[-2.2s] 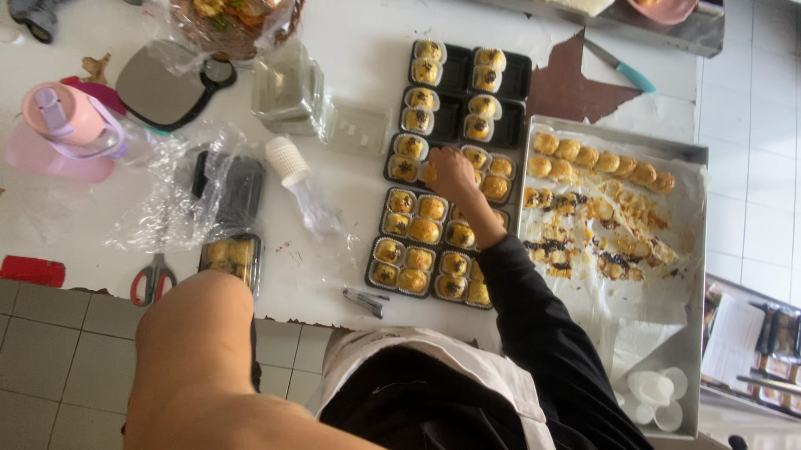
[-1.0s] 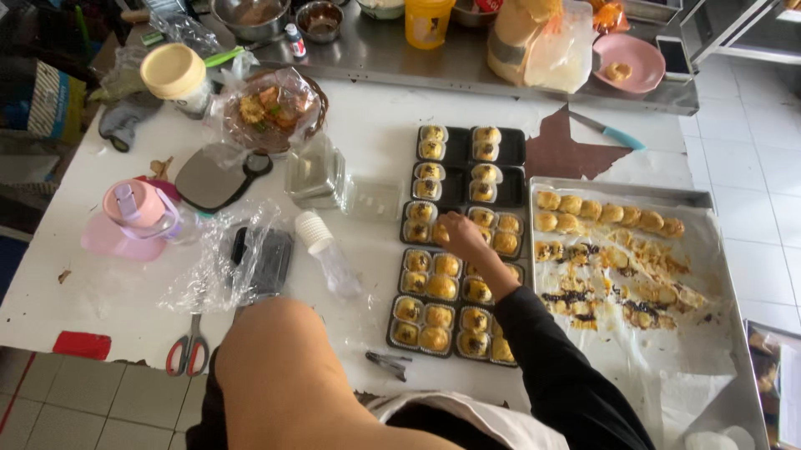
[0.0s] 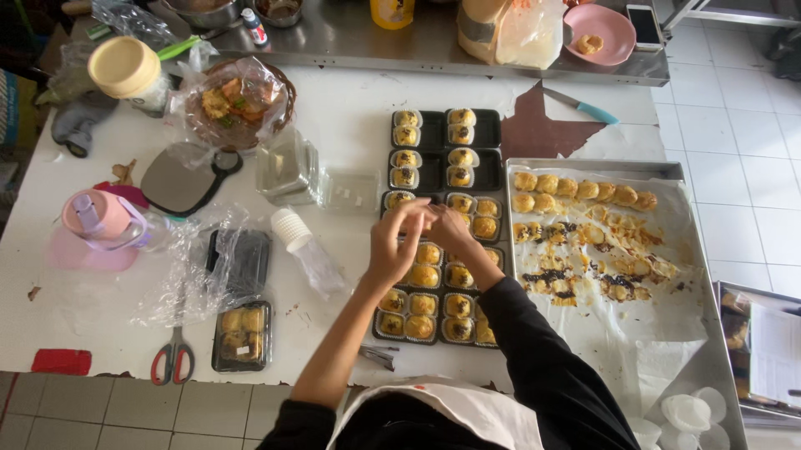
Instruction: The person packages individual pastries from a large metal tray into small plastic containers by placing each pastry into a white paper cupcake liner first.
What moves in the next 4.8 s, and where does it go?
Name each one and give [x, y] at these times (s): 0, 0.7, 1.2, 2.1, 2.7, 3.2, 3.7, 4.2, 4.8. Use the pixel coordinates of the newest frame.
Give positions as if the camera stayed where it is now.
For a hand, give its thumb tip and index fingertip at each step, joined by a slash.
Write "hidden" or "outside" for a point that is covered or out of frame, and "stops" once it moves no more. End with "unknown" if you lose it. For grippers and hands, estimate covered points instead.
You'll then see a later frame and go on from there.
white paper cupcake liner: hidden hidden hidden [668, 398] [703, 371] [458, 287] [444, 285] [449, 288] [448, 290]
left hand: [424, 212]/[429, 201] [435, 237]/[424, 202] [422, 242]/[414, 223] [454, 302]/[454, 288] [468, 307]/[468, 288] [455, 282]/[457, 278] [443, 274]/[449, 275] [443, 276]/[454, 279] [443, 276]/[450, 283]
right hand: [414, 229]/[417, 212] [540, 219]/[548, 207] [644, 308]/[668, 299] [647, 389]/[689, 395] [681, 357]/[714, 372] [510, 264]/[515, 252] [541, 214]/[544, 189] [539, 210]/[535, 191] [545, 210]/[535, 197]

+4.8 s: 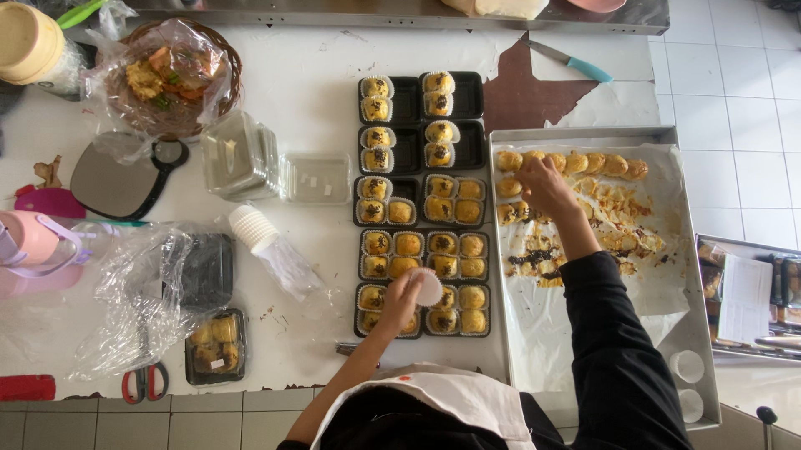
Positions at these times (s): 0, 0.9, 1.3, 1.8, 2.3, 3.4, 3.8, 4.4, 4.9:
round golden pastry: hidden [529, 186] [530, 183] [532, 182] [537, 184] [415, 258] [408, 249] [398, 190] [398, 190]
white paper cupcake liner: [425, 288] [426, 291] [427, 290] [429, 292] [428, 294] [406, 258] [398, 249] [391, 190] [398, 181]
left hand: [419, 275]/[428, 278] [421, 279]/[429, 278] [420, 279]/[429, 278] [423, 281]/[430, 279] [423, 283]/[431, 280] [398, 251]/[412, 240] [381, 245]/[403, 234] [374, 228]/[354, 211] [369, 243]/[352, 225]
right hand: [523, 191]/[512, 178] [527, 197]/[528, 172] [523, 192]/[531, 174] [525, 193]/[534, 179] [534, 187]/[547, 175] [406, 267]/[414, 247] [402, 258]/[406, 236] [403, 199]/[396, 183] [463, 234]/[471, 204]

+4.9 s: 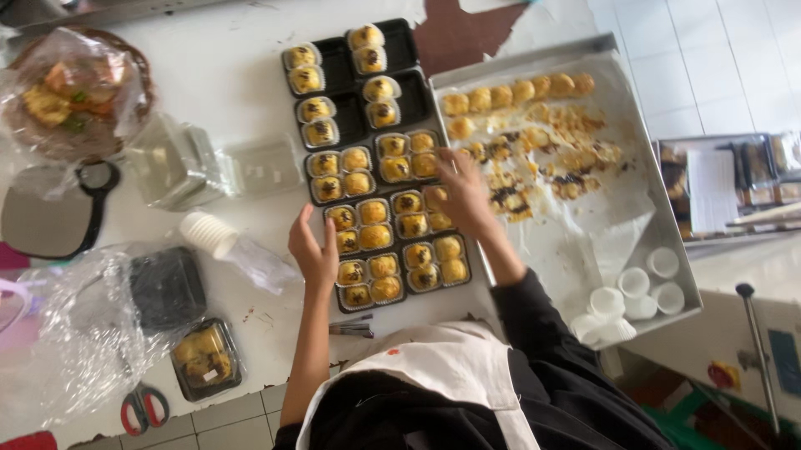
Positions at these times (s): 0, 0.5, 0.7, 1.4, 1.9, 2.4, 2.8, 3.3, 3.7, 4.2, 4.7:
round golden pastry: [461, 127] [461, 127] [461, 127] [461, 127] [455, 132] [458, 130] [465, 123] [460, 125] [469, 121] [475, 115] [434, 139]
left hand: [330, 221]/[309, 206] [366, 233]/[355, 214] [370, 235]/[360, 216] [379, 248]/[383, 225] [369, 236]/[377, 229] [370, 237]/[379, 229] [372, 237]/[380, 230] [373, 238]/[380, 228] [374, 237]/[381, 229] [372, 237]/[380, 230] [336, 224]/[358, 212]
right hand: [425, 191]/[427, 158] [598, 270]/[611, 261] [622, 268]/[632, 253] [461, 143]/[461, 117] [461, 142]/[454, 116] [460, 140]/[459, 119] [467, 132]/[464, 111] [460, 134]/[465, 114] [463, 129]/[470, 112] [468, 119]/[480, 106] [431, 145]/[435, 122]

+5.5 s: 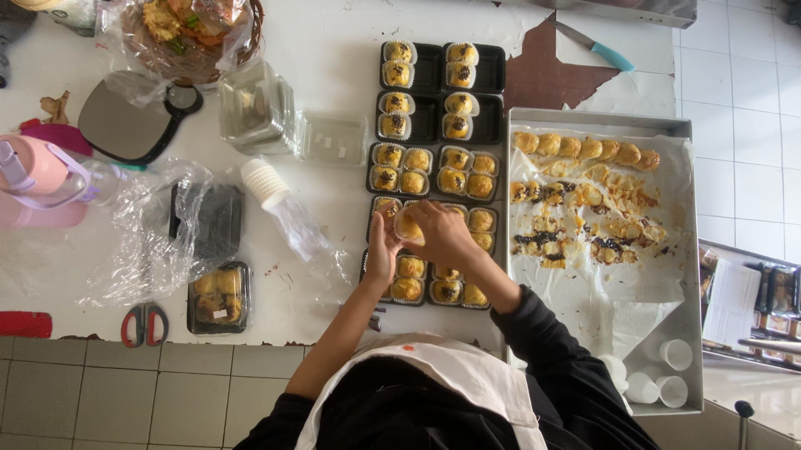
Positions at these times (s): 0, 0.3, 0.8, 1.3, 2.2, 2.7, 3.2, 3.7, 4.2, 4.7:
round golden pastry: [411, 225] [433, 142] [425, 133] stops
white paper cupcake liner: [402, 226] [424, 141] [425, 125] stops
white paper cupcake liner: hidden hidden hidden hidden [416, 242] [415, 253] [419, 256] [421, 253] [427, 254] [432, 256]
left hand: [376, 214]/[395, 201] [366, 217]/[380, 201] [368, 224]/[381, 211] [418, 244]/[424, 235] [414, 239]/[417, 227] [416, 236]/[428, 236] [421, 239]/[432, 242] [424, 237]/[434, 241] [431, 237]/[439, 241] [435, 238]/[443, 242]
right hand: [404, 243]/[409, 214] [430, 155]/[437, 130] [440, 162]/[448, 130] [630, 325]/[634, 323] [534, 202]/[551, 177] [623, 184]/[641, 147] [619, 181]/[636, 153] [623, 179]/[640, 156] [634, 181]/[645, 159] [637, 182]/[643, 155]

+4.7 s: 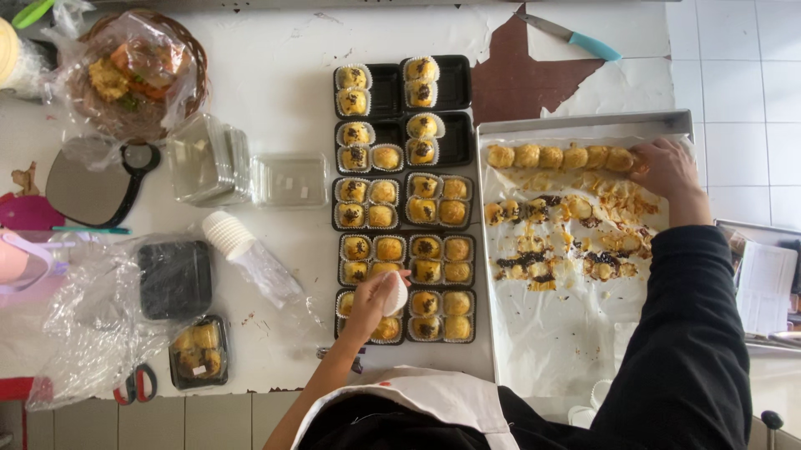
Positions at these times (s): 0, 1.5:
left hand: [391, 276]/[407, 275] [408, 281]/[418, 278]
right hand: [626, 176]/[630, 146] [637, 173]/[653, 150]

